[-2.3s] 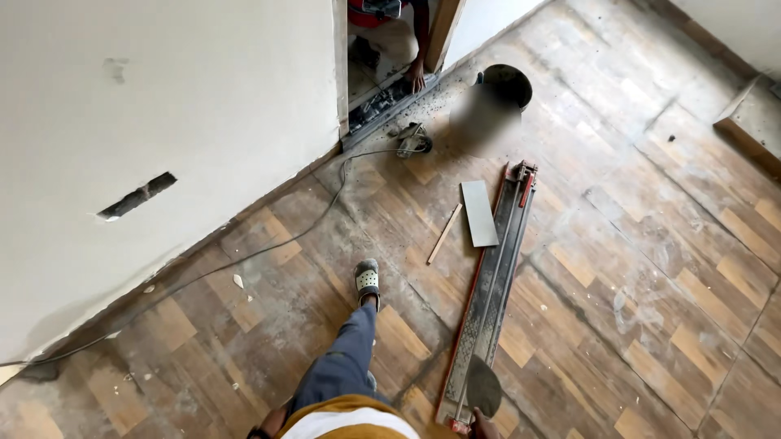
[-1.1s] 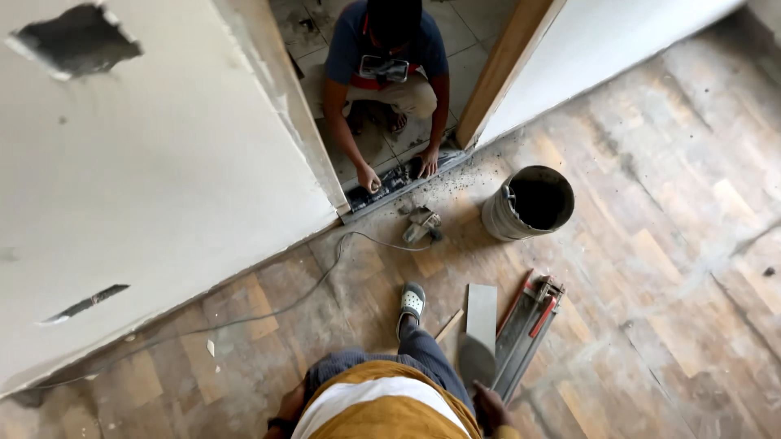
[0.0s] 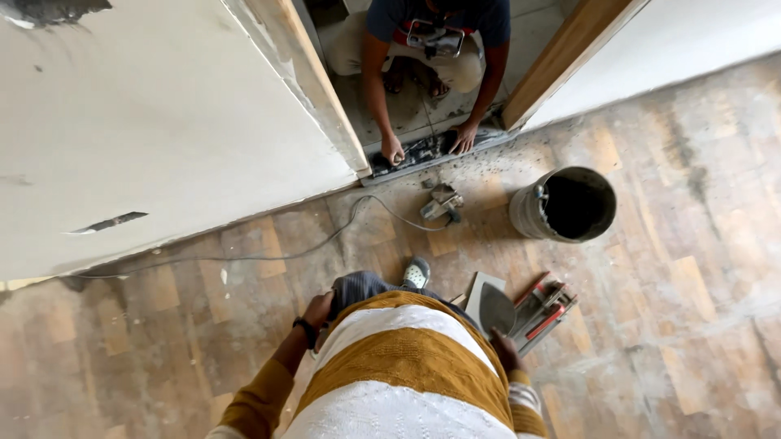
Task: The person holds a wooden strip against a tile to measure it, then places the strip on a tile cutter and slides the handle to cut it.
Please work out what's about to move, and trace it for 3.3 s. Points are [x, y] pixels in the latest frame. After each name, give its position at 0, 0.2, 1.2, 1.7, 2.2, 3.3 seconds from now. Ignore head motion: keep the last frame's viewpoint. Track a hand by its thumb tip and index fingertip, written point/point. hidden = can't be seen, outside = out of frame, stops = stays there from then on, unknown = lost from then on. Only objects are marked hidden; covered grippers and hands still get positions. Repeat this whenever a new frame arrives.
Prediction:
metal trowel with wooden handle: [497, 317] [498, 284] [501, 264] [496, 255] [500, 255] [484, 256]
left hand: [332, 287]/[336, 306] [341, 278]/[343, 289] [351, 292]/[351, 302] [354, 307]/[352, 311] [335, 278]/[336, 286] [355, 264]/[350, 270]
right hand: [489, 330]/[488, 333] [494, 294]/[493, 310] [501, 274]/[500, 291] [496, 265]/[496, 281] [498, 264]/[497, 280] [484, 265]/[486, 282]

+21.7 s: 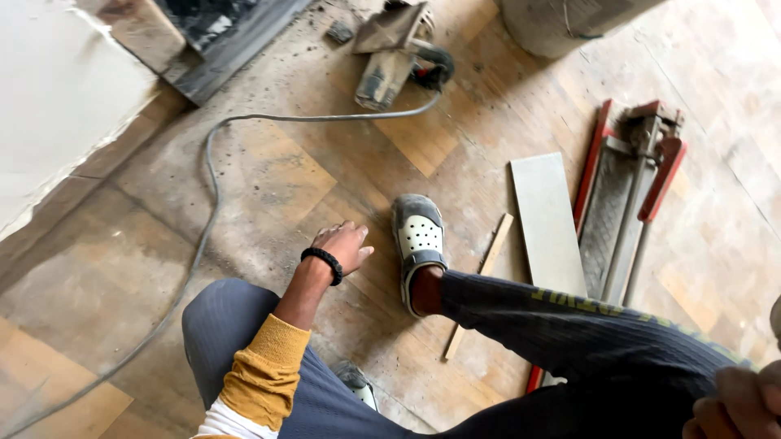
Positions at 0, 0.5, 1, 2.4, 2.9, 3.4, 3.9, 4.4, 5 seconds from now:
metal trowel with wooden handle: hidden hidden [507, 271] [332, 188] stops
thin wood-coloured strip: [478, 287] [478, 287] [478, 287] [468, 281] [594, 276] [531, 264] [410, 256] [442, 220] [432, 237]
left hand: [371, 248]/[360, 237] [415, 269]/[408, 252] [441, 279]/[432, 262] [348, 207]/[335, 189] [451, 257]/[454, 226] [452, 263]/[431, 243] [421, 235]/[399, 228] [423, 213]/[405, 215] [410, 225]/[410, 248]

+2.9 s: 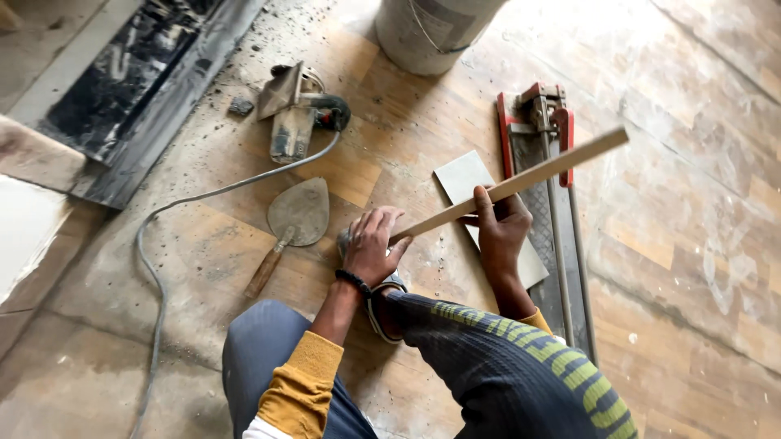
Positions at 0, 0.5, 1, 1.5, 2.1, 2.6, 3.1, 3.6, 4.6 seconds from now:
thin wood-coloured strip: [503, 188] [459, 205] [371, 252] [385, 212] [383, 229] [378, 228] [378, 247] [380, 239] [375, 234]
light grey rectangular tile: [486, 222] [486, 222] [486, 222] [486, 222] [486, 222] [458, 222] [464, 229] [455, 225] [432, 231]
left hand: [409, 240]/[400, 213] [411, 243]/[389, 237] [378, 234]/[360, 240] [372, 216]/[360, 228] [367, 233]/[376, 252] [362, 232]/[373, 251] [372, 232]/[378, 252] [374, 231]/[381, 249] [368, 232]/[374, 248]
right hand: [475, 191]/[476, 187] [461, 194]/[433, 209] [458, 305]/[451, 288] [483, 289]/[483, 287] [477, 228]/[488, 223] [475, 217]/[482, 220] [479, 212]/[487, 218] [456, 232]/[472, 234] [445, 261]/[447, 246]

